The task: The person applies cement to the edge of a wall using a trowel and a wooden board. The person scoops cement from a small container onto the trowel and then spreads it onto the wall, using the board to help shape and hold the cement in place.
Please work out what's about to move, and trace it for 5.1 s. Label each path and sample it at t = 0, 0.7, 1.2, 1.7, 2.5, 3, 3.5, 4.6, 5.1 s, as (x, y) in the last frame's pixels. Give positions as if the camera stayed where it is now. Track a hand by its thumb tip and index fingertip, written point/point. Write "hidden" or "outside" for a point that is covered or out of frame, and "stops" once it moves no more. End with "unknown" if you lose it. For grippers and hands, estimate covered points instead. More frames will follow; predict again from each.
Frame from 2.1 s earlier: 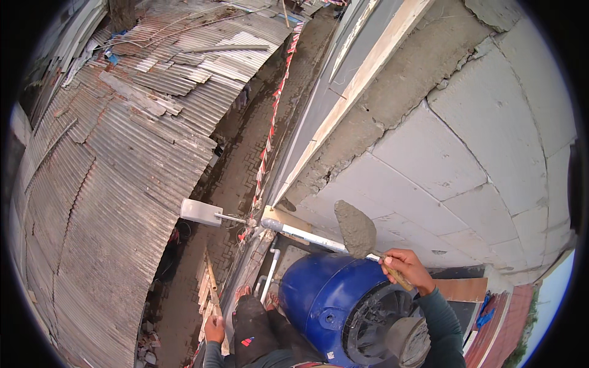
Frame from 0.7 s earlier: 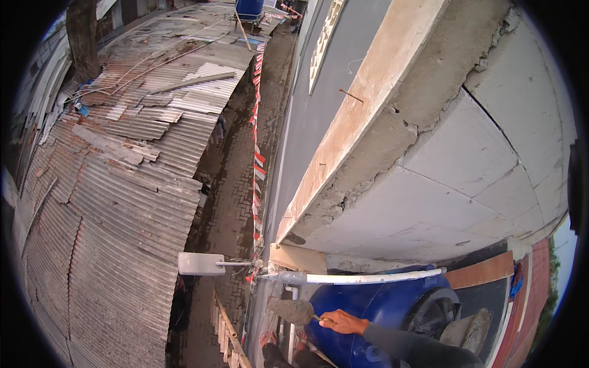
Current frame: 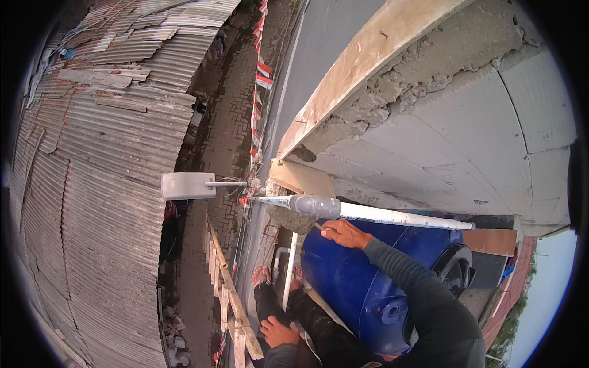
steel trowel with wooden handle: (299, 221) (311, 222) (312, 195) (307, 200) (318, 175) (314, 183) (312, 177) (339, 237) (469, 299)
left hand: (293, 325)/(275, 323) (295, 327)/(277, 326) (294, 326)/(275, 324) (291, 326)/(272, 325) (291, 323)/(273, 322) (290, 325)/(272, 325) (289, 327)/(271, 327) (289, 298)/(266, 294) (228, 281)/(213, 273)
right hand: (323, 232)/(323, 231) (337, 223)/(338, 223) (332, 203)/(336, 206) (330, 205)/(334, 210) (338, 182)/(341, 188) (327, 188)/(331, 196) (320, 183)/(325, 191) (359, 246)/(361, 255) (470, 330)/(462, 328)

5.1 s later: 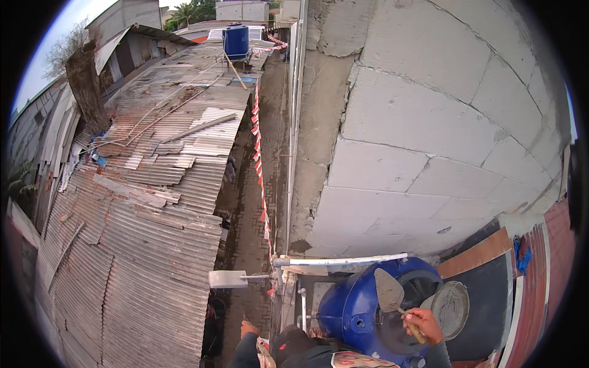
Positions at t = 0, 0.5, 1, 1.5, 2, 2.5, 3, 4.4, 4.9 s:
steel trowel with wooden handle: (392, 296) (466, 303) (455, 317) (445, 315) (451, 323) (479, 324) (462, 315) (456, 266) (334, 278)
left hand: (257, 328)/(248, 325) (272, 316)/(266, 311) (253, 332)/(252, 334) (263, 329)/(261, 328) (257, 330)/(255, 332) (265, 324)/(262, 319) (257, 335)/(256, 334) (267, 344)/(264, 344) outside
right hand: (407, 317)/(402, 318) (452, 332)/(456, 331) (443, 337)/(445, 340) (450, 327)/(451, 333) (461, 334)/(453, 343) (484, 334)/(474, 344) (466, 329)/(467, 332) (475, 274)/(469, 284) (359, 282)/(358, 286)

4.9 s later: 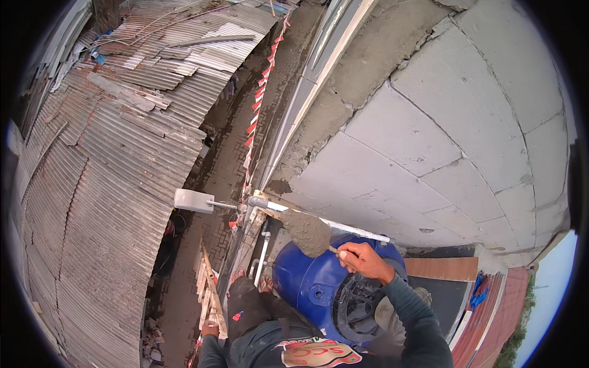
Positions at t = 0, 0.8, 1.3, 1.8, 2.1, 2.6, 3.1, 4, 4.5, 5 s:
steel trowel with wooden handle: (315, 239) (268, 238) (293, 223) (276, 216) (273, 221) (284, 210) (282, 202) (277, 210) (282, 207) (278, 203)
left hand: (215, 323)/(213, 323) (235, 306)/(226, 306) (248, 305)/(229, 301) (240, 307)/(224, 305) (240, 304)/(224, 302) (244, 301)/(227, 303) stops
right hand: (341, 254)/(337, 258) (284, 244)/(286, 246) (299, 221)/(302, 225) (288, 220)/(292, 223) (286, 220)/(290, 225) (296, 209)/(300, 216) (291, 206)/(295, 212) (289, 212)/(291, 219) (295, 211)/(297, 215) (283, 216)/(286, 212)

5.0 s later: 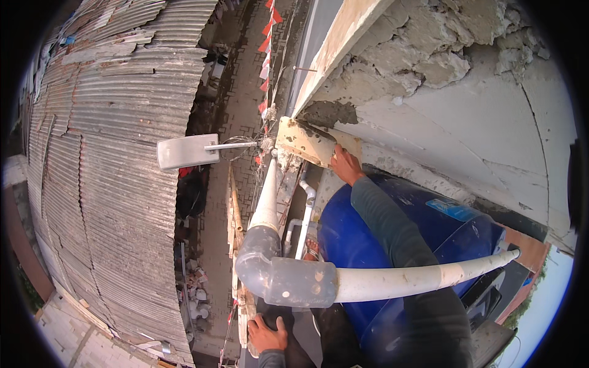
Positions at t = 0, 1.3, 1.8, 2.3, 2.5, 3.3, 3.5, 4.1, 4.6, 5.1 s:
steel trowel with wooden handle: (324, 136) (373, 236) hidden (476, 356) (473, 362) outside hidden (434, 338) (331, 196) (319, 163)
left hand: (281, 320)/(262, 317) (282, 290)/(261, 282) (247, 277)/(234, 261) (275, 282)/(266, 267) (265, 287)/(254, 274) (264, 279)/(256, 267) (255, 281)/(245, 270) (273, 300)/(260, 293) (288, 315)/(260, 312) (275, 317)/(255, 318)
right hand: (333, 159)/(338, 150) (373, 262)/(377, 262) unknown

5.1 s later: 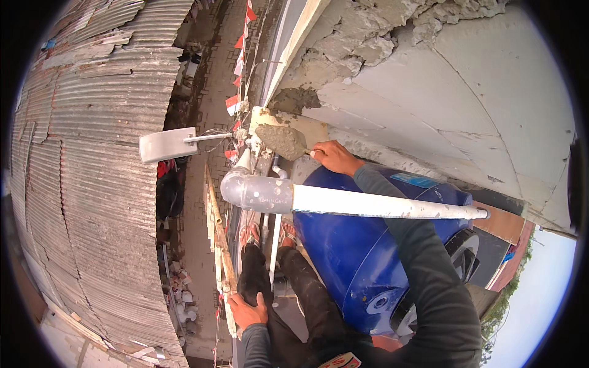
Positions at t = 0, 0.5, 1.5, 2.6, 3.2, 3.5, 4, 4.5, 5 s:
steel trowel with wooden handle: (290, 144) (311, 130) (303, 123) (307, 158) (313, 138) (293, 147) (283, 137) (295, 126) (297, 127)
left hand: (259, 294)/(240, 297) (261, 294)/(244, 297) (265, 293)/(246, 294) (264, 288)/(248, 289) (264, 289)/(248, 291) (262, 292)/(245, 295) stops
right hand: (315, 153)/(319, 156) (336, 132)/(336, 143) (321, 137)/(323, 141) (344, 165)/(342, 172) (339, 145)/(341, 154) (308, 148)/(312, 157) (299, 139)/(302, 148) (311, 131)/(314, 138) (312, 129)/(315, 137)

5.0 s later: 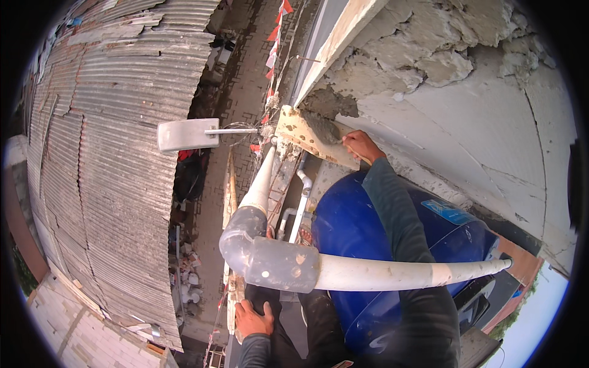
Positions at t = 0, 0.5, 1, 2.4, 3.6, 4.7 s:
steel trowel with wooden handle: (328, 132) (327, 132) (329, 132) (349, 124) (316, 144) (335, 137)
right hand: (343, 137)/(345, 146) (345, 142)/(348, 145) (348, 144)/(349, 144) (373, 147)/(372, 147) (340, 146)/(343, 158) (340, 147)/(350, 137)

